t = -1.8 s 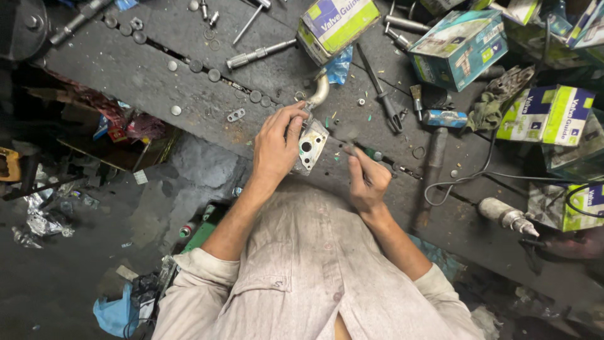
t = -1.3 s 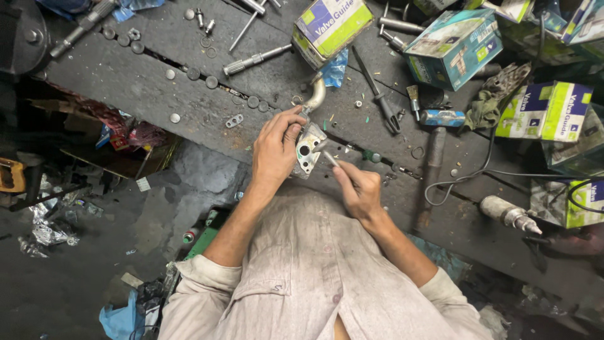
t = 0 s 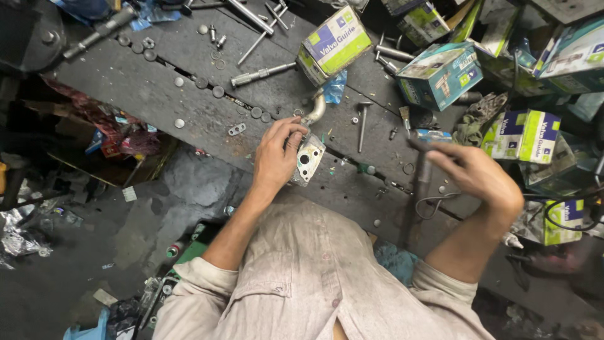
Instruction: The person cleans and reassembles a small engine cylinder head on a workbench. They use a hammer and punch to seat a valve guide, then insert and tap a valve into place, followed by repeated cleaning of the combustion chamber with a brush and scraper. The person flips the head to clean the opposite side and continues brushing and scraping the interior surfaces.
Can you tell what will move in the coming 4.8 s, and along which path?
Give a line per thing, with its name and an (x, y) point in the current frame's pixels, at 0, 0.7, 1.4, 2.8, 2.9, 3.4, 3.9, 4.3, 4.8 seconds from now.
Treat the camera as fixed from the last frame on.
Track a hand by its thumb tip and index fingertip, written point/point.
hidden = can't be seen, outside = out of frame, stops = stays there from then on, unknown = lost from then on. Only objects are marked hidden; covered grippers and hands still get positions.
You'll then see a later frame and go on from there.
long steel scissors used as scraper: (436, 153) (356, 159) (354, 160) (354, 142) (356, 149) stops
left hand: (302, 130)/(304, 127) (304, 133)/(303, 115) (305, 133)/(305, 117) (304, 132)/(304, 117) (304, 133)/(303, 118) stops
right hand: (430, 156)/(428, 147) (334, 162)/(341, 154) (331, 169)/(339, 159) (328, 148)/(344, 140) (329, 164)/(345, 154) (332, 163)/(345, 152) (333, 167)/(346, 156) (331, 165)/(341, 152) (330, 164)/(340, 150)

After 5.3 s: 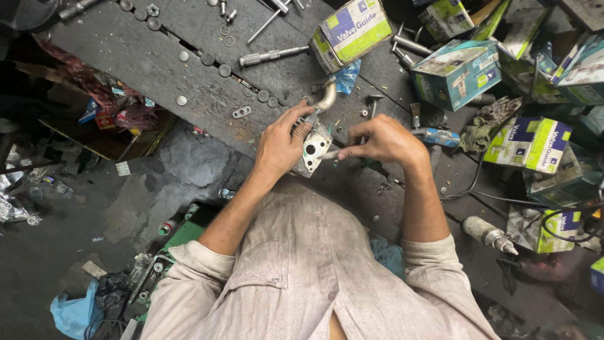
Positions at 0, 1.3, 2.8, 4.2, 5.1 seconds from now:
long steel scissors used as scraper: (362, 147) (363, 164) (353, 176) stops
right hand: (341, 159)/(354, 147) (343, 163)/(360, 155) (335, 162)/(347, 168) (337, 161)/(350, 168) (328, 173)/(345, 166)

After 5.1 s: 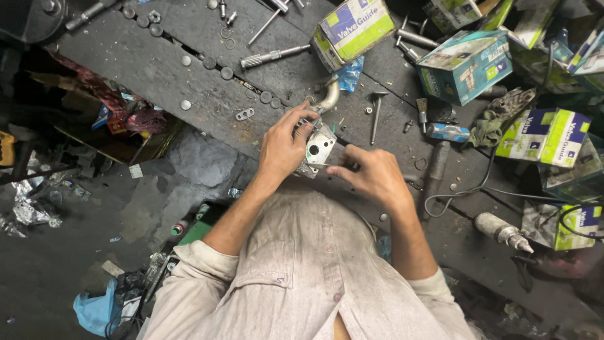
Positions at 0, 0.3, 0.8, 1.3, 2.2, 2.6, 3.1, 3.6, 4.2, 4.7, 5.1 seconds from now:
long steel scissors used as scraper: (355, 171) (357, 148) (358, 145) (357, 141) (360, 146) (359, 141) (360, 146) (359, 144) (355, 149) stops
right hand: (330, 171)/(347, 162) (331, 154)/(342, 145) (332, 155)/(349, 148) (332, 148)/(346, 139) (334, 161)/(347, 148) (334, 153)/(346, 142) (334, 159)/(352, 146) (333, 151)/(352, 143) (330, 157)/(353, 149) (330, 158)/(348, 150) (330, 162)/(343, 151)

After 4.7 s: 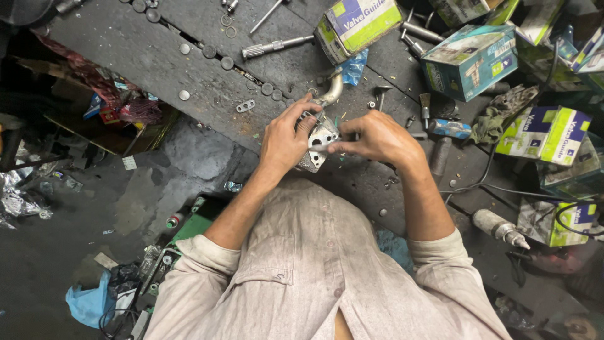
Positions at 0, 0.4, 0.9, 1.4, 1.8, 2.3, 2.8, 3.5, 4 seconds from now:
long steel scissors used as scraper: (357, 144) (358, 144) (358, 137) (361, 149) (360, 150) (363, 155) (342, 177) (355, 182) (345, 189)
right hand: (330, 151)/(348, 143) (330, 155)/(344, 145) (331, 141)/(350, 135) (333, 160)/(350, 148) (334, 162)/(352, 150) (335, 145)/(354, 148) (323, 153)/(337, 154) (332, 165)/(347, 169) (320, 179)/(341, 180)

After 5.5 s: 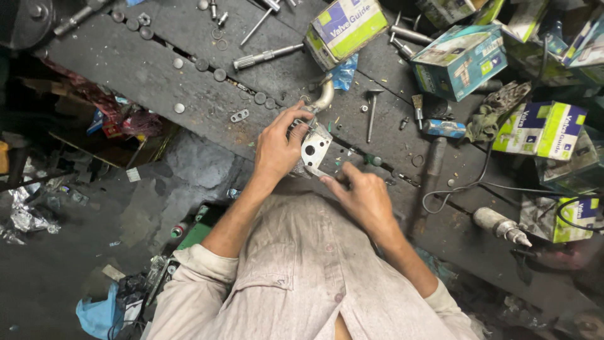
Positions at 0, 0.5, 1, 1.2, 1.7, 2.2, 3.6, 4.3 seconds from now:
aluminium cylinder head with curved pipe: (310, 146) (308, 147) (308, 147) (307, 145) (303, 140) (251, 119) (291, 111) (299, 131)
long steel scissors used as scraper: (347, 190) (362, 162) (358, 170) (357, 159) (365, 163) (394, 164) (374, 161) (370, 163)
left hand: (307, 125)/(309, 114) (304, 123)/(305, 113) (304, 124)/(305, 113) (303, 123)/(305, 112) (309, 126)/(298, 112) (239, 83)/(242, 84) (298, 134)/(275, 92) (277, 144)/(301, 98)
right hand: (326, 175)/(346, 174) (345, 149)/(366, 153) (335, 158)/(354, 158) (337, 148)/(357, 149) (341, 161)/(359, 161) (381, 143)/(387, 155) (360, 144)/(366, 151) (356, 147)/(362, 142)

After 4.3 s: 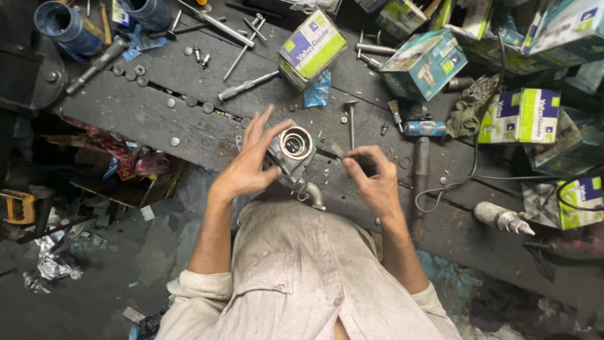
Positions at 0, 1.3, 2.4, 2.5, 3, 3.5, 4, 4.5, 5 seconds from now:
aluminium cylinder head with curved pipe: (291, 153) (297, 148) (301, 140) (302, 137) (304, 135) (304, 135) (304, 138) stops
long steel scissors used as scraper: (361, 175) (343, 143) (344, 147) (344, 146) (351, 135) (349, 151) (347, 141) (352, 165) (368, 158)
left hand: (272, 168)/(288, 123) (311, 169)/(283, 105) (311, 158)/(276, 122) (312, 156)/(277, 120) (317, 153)/(280, 118) (316, 153)/(280, 117) (318, 154)/(280, 119) (317, 157)/(280, 118) (300, 136)/(293, 127)
right hand: (345, 161)/(351, 156) (321, 144)/(321, 132) (321, 151)/(324, 141) (321, 148)/(323, 138) (327, 135)/(331, 125) (324, 151)/(325, 142) (324, 139)/(327, 129) (327, 166)/(330, 158) (353, 149)/(356, 137)

